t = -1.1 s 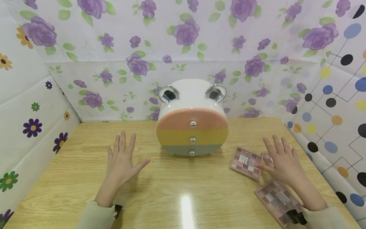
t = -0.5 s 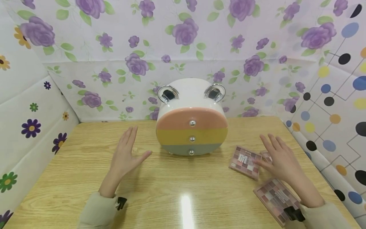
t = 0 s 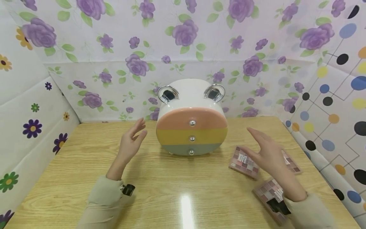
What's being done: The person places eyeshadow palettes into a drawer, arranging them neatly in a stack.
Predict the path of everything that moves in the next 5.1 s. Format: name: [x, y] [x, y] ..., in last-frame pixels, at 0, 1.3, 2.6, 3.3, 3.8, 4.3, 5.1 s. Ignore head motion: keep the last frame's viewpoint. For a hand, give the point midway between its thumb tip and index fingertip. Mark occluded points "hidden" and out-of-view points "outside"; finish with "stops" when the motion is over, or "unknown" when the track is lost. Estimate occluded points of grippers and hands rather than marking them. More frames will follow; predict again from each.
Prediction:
peach pink drawer with silver knob: [192, 119] [192, 119] [194, 131] [193, 138] stops
left hand: [144, 124] [156, 115] stops
right hand: [240, 138] [192, 127] [188, 142] [190, 155] [203, 162] [231, 163] [248, 162]

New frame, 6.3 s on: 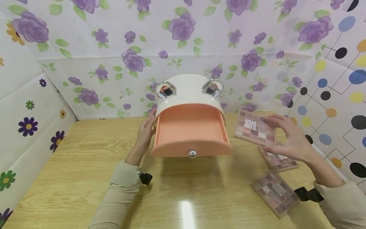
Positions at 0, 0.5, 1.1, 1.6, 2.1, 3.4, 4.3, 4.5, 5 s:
pink eyeshadow palette: [255, 128] [242, 125] [232, 122] [212, 123] [207, 126] [181, 132] [176, 132] stops
right hand: [259, 134] [246, 128] [236, 124] [217, 126] [214, 127] [191, 126] [233, 127] [253, 135] [271, 149]

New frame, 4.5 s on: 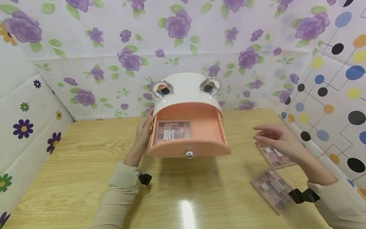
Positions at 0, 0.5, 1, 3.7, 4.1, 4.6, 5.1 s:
pink eyeshadow palette: [275, 155] [275, 155] [276, 155] [256, 119] [233, 118] [208, 122] [193, 123]
right hand: [251, 133] [270, 146] [280, 163] [272, 112] [250, 108] [221, 110] [206, 115]

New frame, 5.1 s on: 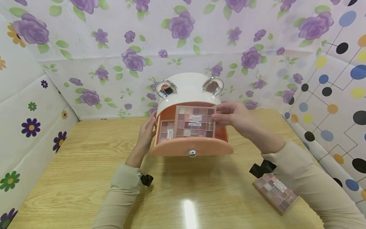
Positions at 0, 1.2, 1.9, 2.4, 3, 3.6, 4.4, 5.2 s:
pink eyeshadow palette: [196, 123] [179, 130] stops
pink eyeshadow palette: [277, 191] [277, 191] [277, 191] [277, 191] [277, 191] [277, 191] [268, 182] [266, 181]
right hand: [209, 115] [194, 120] [231, 125] [248, 136] [261, 157] [268, 171] [261, 167] [262, 168]

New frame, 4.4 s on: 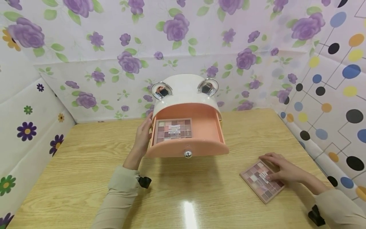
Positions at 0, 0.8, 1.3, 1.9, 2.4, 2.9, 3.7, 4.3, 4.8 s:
pink eyeshadow palette: [263, 181] [261, 180] [261, 176] [261, 167] [265, 157] [266, 146] [259, 127] [239, 119] [221, 118]
right hand: [257, 166] [258, 168] [258, 163] [260, 152] [266, 142] [270, 131] [265, 112] [246, 104] [229, 104]

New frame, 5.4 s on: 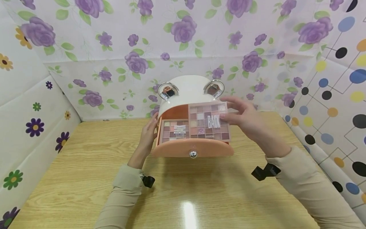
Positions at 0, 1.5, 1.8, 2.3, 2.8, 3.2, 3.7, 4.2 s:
pink eyeshadow palette: [209, 122] [180, 129] stops
right hand: [216, 108] [194, 122] [192, 121] [204, 125] [208, 148] [195, 155] [191, 154] [193, 146]

